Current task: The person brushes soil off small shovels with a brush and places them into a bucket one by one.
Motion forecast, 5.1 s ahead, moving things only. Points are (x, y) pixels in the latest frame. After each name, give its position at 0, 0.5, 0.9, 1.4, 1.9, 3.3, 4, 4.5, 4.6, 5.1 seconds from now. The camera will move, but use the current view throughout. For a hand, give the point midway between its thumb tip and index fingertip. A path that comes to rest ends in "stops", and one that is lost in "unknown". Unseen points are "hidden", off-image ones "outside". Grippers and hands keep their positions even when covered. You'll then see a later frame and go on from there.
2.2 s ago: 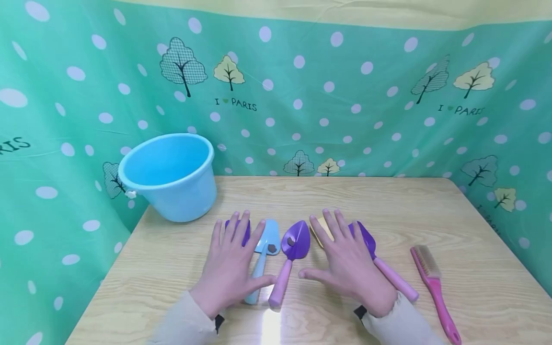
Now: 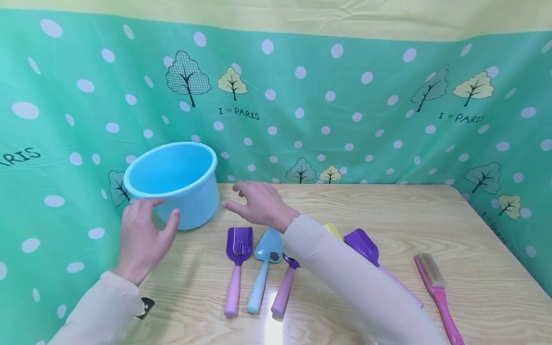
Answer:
light blue plastic bucket: (175, 184) (175, 184) (174, 185) (174, 185) (175, 185) (188, 187) (203, 186) (212, 186) (214, 186) (221, 185)
left hand: (165, 208) (142, 194) (123, 188) (120, 189) (123, 188) (138, 189) (155, 187) (165, 186) (167, 186) (175, 185)
right hand: (223, 197) (215, 186) (207, 184) (199, 186) (196, 185) (209, 189) (227, 186) (236, 187) (238, 186) (245, 187)

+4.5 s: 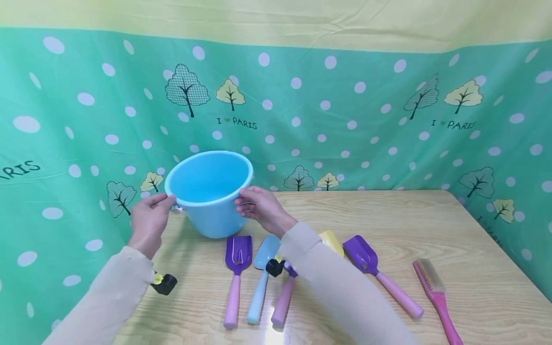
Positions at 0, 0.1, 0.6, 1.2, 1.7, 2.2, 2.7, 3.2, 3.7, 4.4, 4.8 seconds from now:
light blue plastic bucket: (210, 194) (212, 193) (219, 192) (228, 192) (236, 192) (245, 191) (254, 192) (261, 192) (270, 192) (281, 192) (288, 192)
left hand: (165, 194) (167, 194) (174, 193) (184, 192) (192, 192) (202, 191) (212, 192) (220, 191) (229, 191) (242, 190) (248, 191)
right hand: (234, 194) (236, 194) (244, 194) (254, 193) (262, 193) (272, 194) (282, 195) (290, 194) (299, 195) (312, 194) (319, 194)

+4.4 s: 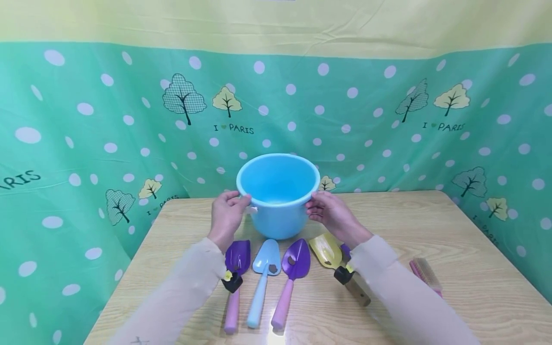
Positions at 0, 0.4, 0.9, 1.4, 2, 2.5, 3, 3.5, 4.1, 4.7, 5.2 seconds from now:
light blue plastic bucket: (278, 196) (284, 195) (288, 195) stops
left hand: (239, 194) (245, 195) (251, 194) (252, 194) (244, 205) (232, 226) (228, 245) (226, 261) (226, 278) (226, 284) (228, 289)
right hand: (308, 196) (314, 196) (319, 195) (321, 195) (329, 204) (345, 220) (360, 231) (377, 241) (393, 255) (420, 263) (440, 289)

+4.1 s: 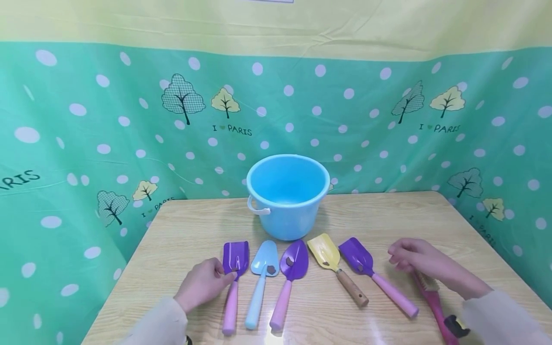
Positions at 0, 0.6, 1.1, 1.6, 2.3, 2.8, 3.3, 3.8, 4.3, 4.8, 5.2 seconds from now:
purple square shovel with pink handle: (235, 281) (235, 281) (235, 281) (235, 281) (233, 278) (232, 278) (230, 278) (228, 278) (227, 277) (225, 276) (222, 276)
pink cleaning brush: (433, 300) (433, 300) (433, 300) (433, 300) (431, 297) (428, 286) (422, 272) (409, 258) (380, 253) (338, 253) (302, 253)
left hand: (225, 278) (225, 284) (227, 289) (230, 294) (230, 293) (226, 290) (225, 289) (224, 288) (222, 286) stops
right hand: (390, 255) (416, 262) (436, 288) (432, 303) (435, 309) (428, 298) (426, 287) (411, 270) (384, 264) (342, 261) (303, 261)

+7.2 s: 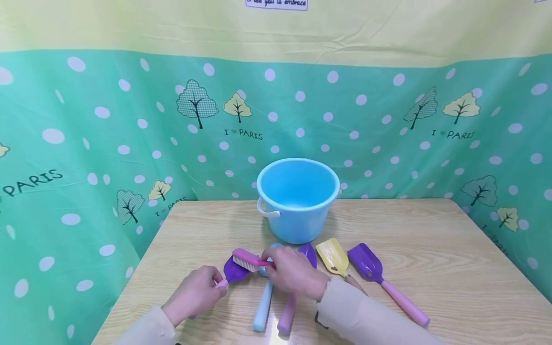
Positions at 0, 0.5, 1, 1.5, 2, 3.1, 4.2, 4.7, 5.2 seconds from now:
pink cleaning brush: (267, 264) (269, 253) (259, 268) (262, 268) (269, 260) (278, 247) (271, 248) (264, 254) (258, 261)
left hand: (218, 291) (218, 292) (219, 291) (219, 291) (219, 291) (219, 292) (221, 279) stops
right hand: (259, 268) (263, 258) (255, 272) (255, 273) (262, 266) (271, 251) (267, 252) (261, 258) (253, 265)

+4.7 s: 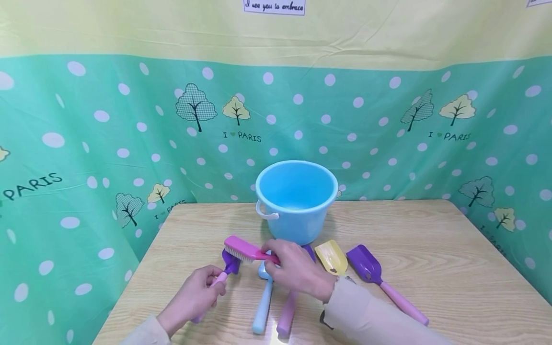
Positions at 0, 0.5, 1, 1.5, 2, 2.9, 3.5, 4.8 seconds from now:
purple square shovel with pink handle: (222, 276) (222, 275) (223, 275) (224, 273) (225, 273) (225, 274) (225, 275) (220, 263)
pink cleaning brush: (263, 256) (257, 262) (264, 258) (272, 253) (265, 250) (267, 254) (273, 252) (295, 256)
left hand: (220, 284) (220, 280) (221, 279) (222, 279) (223, 277) (222, 279) (223, 281) (219, 264)
right hand: (260, 260) (252, 267) (257, 263) (265, 257) (258, 254) (259, 260) (267, 256) (291, 262)

